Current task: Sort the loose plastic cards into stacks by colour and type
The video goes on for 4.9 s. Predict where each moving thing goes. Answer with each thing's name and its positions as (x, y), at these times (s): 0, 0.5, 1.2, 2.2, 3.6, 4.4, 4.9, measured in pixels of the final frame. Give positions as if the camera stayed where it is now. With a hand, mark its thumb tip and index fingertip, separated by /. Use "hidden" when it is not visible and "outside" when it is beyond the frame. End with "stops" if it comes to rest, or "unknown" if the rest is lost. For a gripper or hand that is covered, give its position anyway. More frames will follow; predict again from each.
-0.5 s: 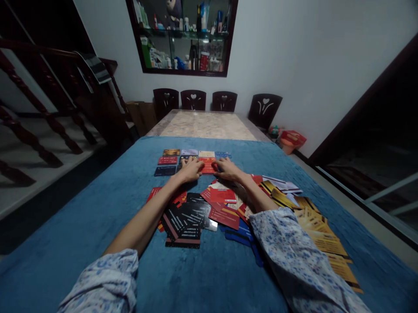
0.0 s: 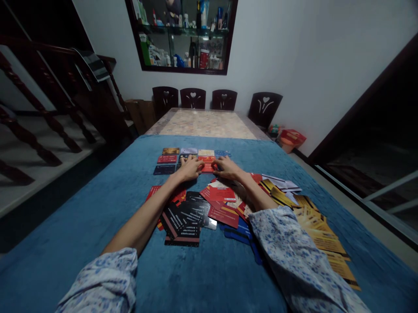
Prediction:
red card with gold emblem: (213, 195) (213, 195) (213, 195) (213, 195) (218, 186) stops
left hand: (199, 171)/(203, 170) (199, 172)/(203, 170) (201, 171)/(204, 169) (214, 198)/(215, 196) (207, 188)/(212, 189) (208, 189)/(217, 180) (209, 190)/(216, 181)
right hand: (214, 172)/(213, 169) (213, 172)/(212, 168) (213, 167)/(211, 165) (225, 195)/(224, 188) (227, 185)/(222, 185) (226, 191)/(220, 180) (227, 199)/(218, 181)

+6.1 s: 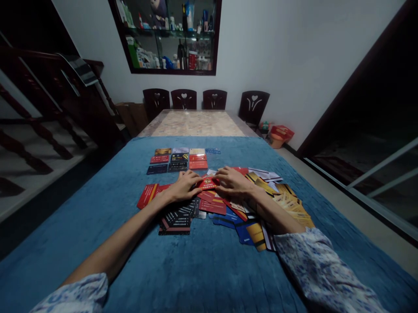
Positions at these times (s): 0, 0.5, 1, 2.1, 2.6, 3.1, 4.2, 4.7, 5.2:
red card with gold emblem: (207, 183) (208, 182) (211, 180) (216, 157) stops
left hand: (202, 189)/(204, 182) (202, 189)/(206, 182) (205, 186)/(207, 180) (211, 162)/(211, 159) (209, 160)/(210, 158) (209, 160)/(211, 160) (209, 160)/(212, 161) (206, 166)/(211, 166) (203, 180)/(206, 179)
right hand: (215, 188)/(211, 182) (215, 187)/(213, 182) (219, 185)/(216, 179) (223, 161)/(221, 158) (221, 160)/(220, 159) (220, 160)/(220, 158) (223, 159)/(221, 158) (224, 164)/(220, 162) (218, 176)/(217, 178)

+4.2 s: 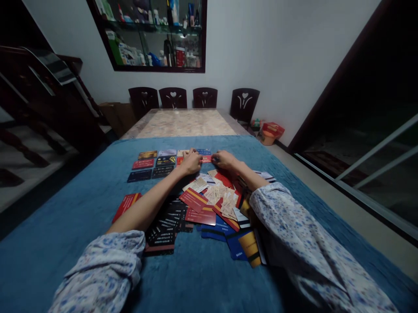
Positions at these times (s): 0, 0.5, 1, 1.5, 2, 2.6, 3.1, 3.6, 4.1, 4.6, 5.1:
red card with white text: (201, 215) (201, 215) (201, 215) (201, 215) (201, 215) (201, 215) (198, 208) (197, 206) (197, 204) (196, 201) (195, 193)
left hand: (199, 163)/(202, 164) (194, 170)/(200, 170) (191, 186)/(194, 185) (187, 196)/(191, 191) (189, 200)/(194, 194) (192, 205)/(194, 196) (193, 205)/(194, 201) (192, 208)/(193, 205) (194, 206)/(193, 205) (190, 200)/(193, 200) (183, 194)/(191, 192)
right hand: (213, 161)/(211, 160) (214, 166)/(210, 165) (208, 181)/(207, 182) (194, 198)/(196, 194) (196, 204)/(197, 197) (198, 212)/(198, 196) (201, 211)/(200, 198) (204, 208)/(202, 201) (206, 206)/(204, 202) (206, 198)/(204, 199) (209, 191)/(203, 193)

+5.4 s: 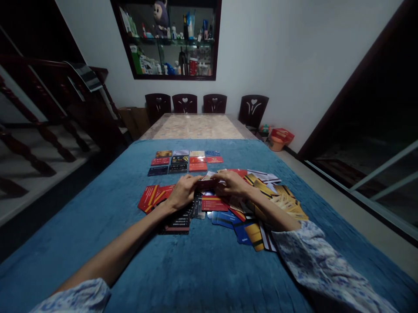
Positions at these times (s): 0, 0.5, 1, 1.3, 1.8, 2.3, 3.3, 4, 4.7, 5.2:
red card with white text: (208, 184) (207, 184) (206, 181) (207, 178) (204, 179) (205, 182) (204, 182) (203, 182) (202, 183) (192, 180)
left hand: (193, 186)/(204, 178) (193, 186)/(203, 180) (194, 184)/(201, 182) (195, 185)/(201, 184) (199, 185)/(204, 179) (197, 187)/(201, 187) (192, 187)/(199, 179) (195, 189)/(199, 175) (194, 190)/(199, 182) (182, 187)/(188, 177)
right hand: (218, 188)/(210, 182) (216, 187)/(213, 185) (216, 182)/(215, 183) (214, 175)/(211, 174) (209, 179)/(203, 175) (208, 183)/(204, 180) (212, 183)/(207, 176) (211, 188)/(206, 174) (209, 191)/(207, 179) (199, 188)/(197, 176)

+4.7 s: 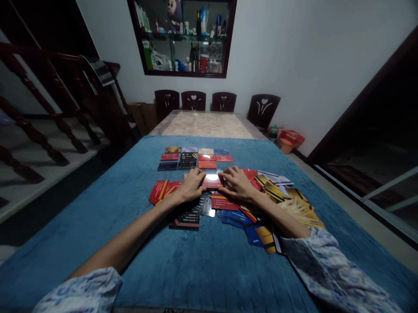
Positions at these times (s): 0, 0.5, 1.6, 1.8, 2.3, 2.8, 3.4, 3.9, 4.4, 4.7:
red card with white text: (212, 181) (201, 176) (168, 157) stops
left hand: (204, 187)/(208, 180) (192, 183)/(198, 174) (163, 164)/(168, 156) (162, 163)/(167, 155) (163, 162)/(168, 158) (163, 163)/(168, 159) (163, 163)/(169, 158) (165, 158)/(169, 158) (163, 163)/(167, 163) (161, 170)/(165, 171)
right hand: (218, 188)/(217, 177) (208, 185)/(207, 173) (176, 164)/(177, 158) (176, 162)/(177, 157) (177, 161)/(177, 158) (177, 161)/(178, 159) (175, 160)/(175, 158) (178, 160)/(174, 159) (177, 161)/(174, 161) (175, 166)/(172, 166)

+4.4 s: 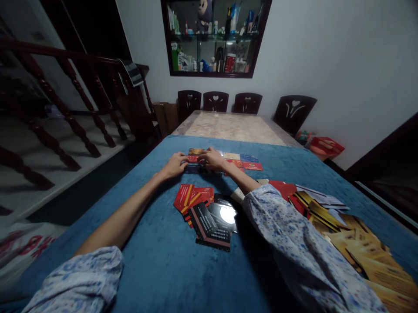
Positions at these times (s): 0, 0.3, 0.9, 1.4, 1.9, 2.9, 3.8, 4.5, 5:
red card with yellow stripe: (184, 197) (184, 197) (184, 197) (188, 194) (189, 193) (184, 187) (185, 185) (186, 182) (186, 181)
left hand: (187, 163)/(190, 163) (185, 171)/(188, 172) (187, 192)/(181, 196) (191, 197)/(186, 193) (187, 195)/(189, 192) (176, 187)/(177, 190) (174, 185)/(182, 178) (178, 188)/(183, 174) (178, 186)/(183, 173)
right hand: (201, 163)/(198, 162) (200, 169)/(196, 168) (198, 187)/(188, 183) (195, 188)/(189, 186) (196, 189)/(189, 187) (192, 181)/(190, 183) (195, 183)/(185, 175) (195, 186)/(188, 172) (196, 185)/(188, 171)

